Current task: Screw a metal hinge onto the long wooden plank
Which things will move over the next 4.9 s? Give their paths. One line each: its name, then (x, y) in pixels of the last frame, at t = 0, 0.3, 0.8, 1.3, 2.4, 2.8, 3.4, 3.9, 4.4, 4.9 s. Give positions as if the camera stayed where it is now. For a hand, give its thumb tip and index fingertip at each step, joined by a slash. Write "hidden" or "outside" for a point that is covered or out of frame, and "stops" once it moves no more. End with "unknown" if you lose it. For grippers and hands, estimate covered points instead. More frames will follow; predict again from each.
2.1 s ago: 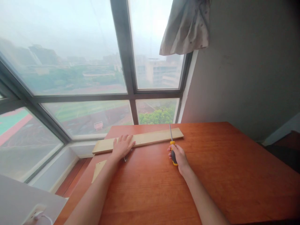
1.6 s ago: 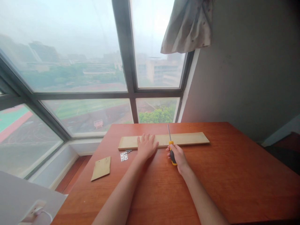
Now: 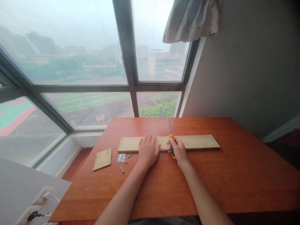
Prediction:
small square wooden board: (103, 159) (103, 159) (106, 161) (108, 163) (125, 162) (142, 162) (148, 160) stops
metal hinge: (121, 158) (121, 158) (121, 158) (121, 158) (135, 157) (152, 157) (157, 156) stops
silver screw: (122, 169) (117, 172) hidden hidden hidden hidden (157, 169) (158, 169) (158, 175) hidden
left hand: (159, 145)/(156, 137) (157, 146)/(157, 139) (117, 155)/(113, 148) (123, 171)/(118, 156) (139, 174)/(136, 157) (158, 174)/(154, 156) (156, 173)/(156, 157) (153, 175)/(154, 176) (152, 175)/(152, 180) (162, 160)/(162, 162)

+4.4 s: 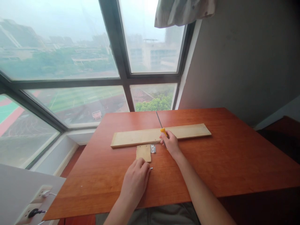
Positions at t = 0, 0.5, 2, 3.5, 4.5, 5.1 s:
metal hinge: (153, 149) (153, 149) (153, 149) (157, 148) (161, 151) (160, 149)
silver screw: (151, 168) hidden (167, 150) stops
left hand: (148, 168)/(148, 172) (157, 153)/(157, 155) (143, 149)/(145, 150) (155, 157)/(156, 155) (158, 145)/(160, 146) (159, 146)/(158, 147)

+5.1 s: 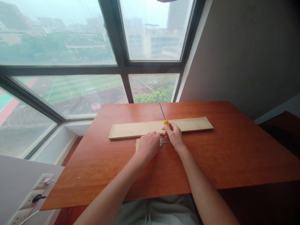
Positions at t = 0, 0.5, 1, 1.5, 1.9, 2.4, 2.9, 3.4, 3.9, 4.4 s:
metal hinge: (160, 142) (160, 141) (160, 142) (160, 142) (160, 141) (158, 140) (157, 140) (159, 134) (161, 132) (163, 132)
left hand: (158, 138)/(158, 140) (159, 147)/(156, 141) (156, 144)/(156, 141) (152, 144)/(156, 144) (157, 143)/(155, 143) (153, 143)/(153, 143) (151, 141)/(153, 143) (153, 135)/(153, 137) (157, 134)/(157, 136) (159, 134)/(158, 136)

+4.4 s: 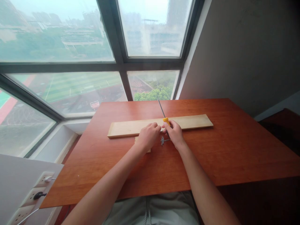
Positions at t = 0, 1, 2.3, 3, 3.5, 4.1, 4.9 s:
silver screw: (162, 142) hidden hidden (155, 128) stops
silver screw: hidden hidden (162, 141) (162, 141) (162, 141) (162, 141) (161, 134)
left hand: (159, 131)/(158, 134) (162, 146)/(162, 144) (154, 127)/(153, 128) (158, 128)/(155, 128) (157, 130)/(155, 130) (159, 141)/(161, 143) (160, 146)/(162, 148)

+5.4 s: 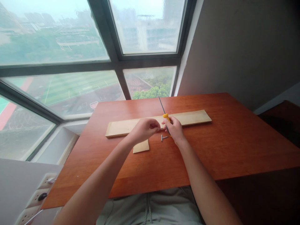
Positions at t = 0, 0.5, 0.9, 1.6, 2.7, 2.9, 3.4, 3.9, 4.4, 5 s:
small square wooden board: (141, 144) (141, 144) (141, 144) (141, 144) (149, 143) stops
left hand: (158, 129)/(160, 131) (158, 125)/(159, 126) (159, 126)/(159, 126) (154, 123)/(155, 123) (149, 148)/(152, 147) (148, 130)/(149, 128) (147, 125)/(146, 121) (148, 133)/(147, 120) stops
right hand: (164, 118)/(164, 121) (163, 118)/(163, 121) (163, 118)/(163, 121) (163, 118)/(164, 121) (161, 122)/(164, 122) (161, 124)/(163, 123) (160, 124)/(162, 123) (161, 125)/(162, 124) (161, 125)/(161, 124) (164, 122)/(165, 121)

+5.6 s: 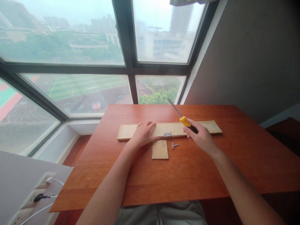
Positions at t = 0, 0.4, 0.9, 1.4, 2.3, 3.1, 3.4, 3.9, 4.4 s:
yellow and black screwdriver: (184, 120) (192, 119) (185, 116) (182, 115) (175, 123) (178, 116) stops
right hand: (184, 128)/(182, 122) (201, 112)/(201, 106) (189, 108)/(189, 100) (186, 108)/(187, 100) (180, 123)/(172, 116) (182, 106)/(176, 101) (178, 106)/(178, 100) (180, 106)/(177, 98) (182, 107)/(177, 94)

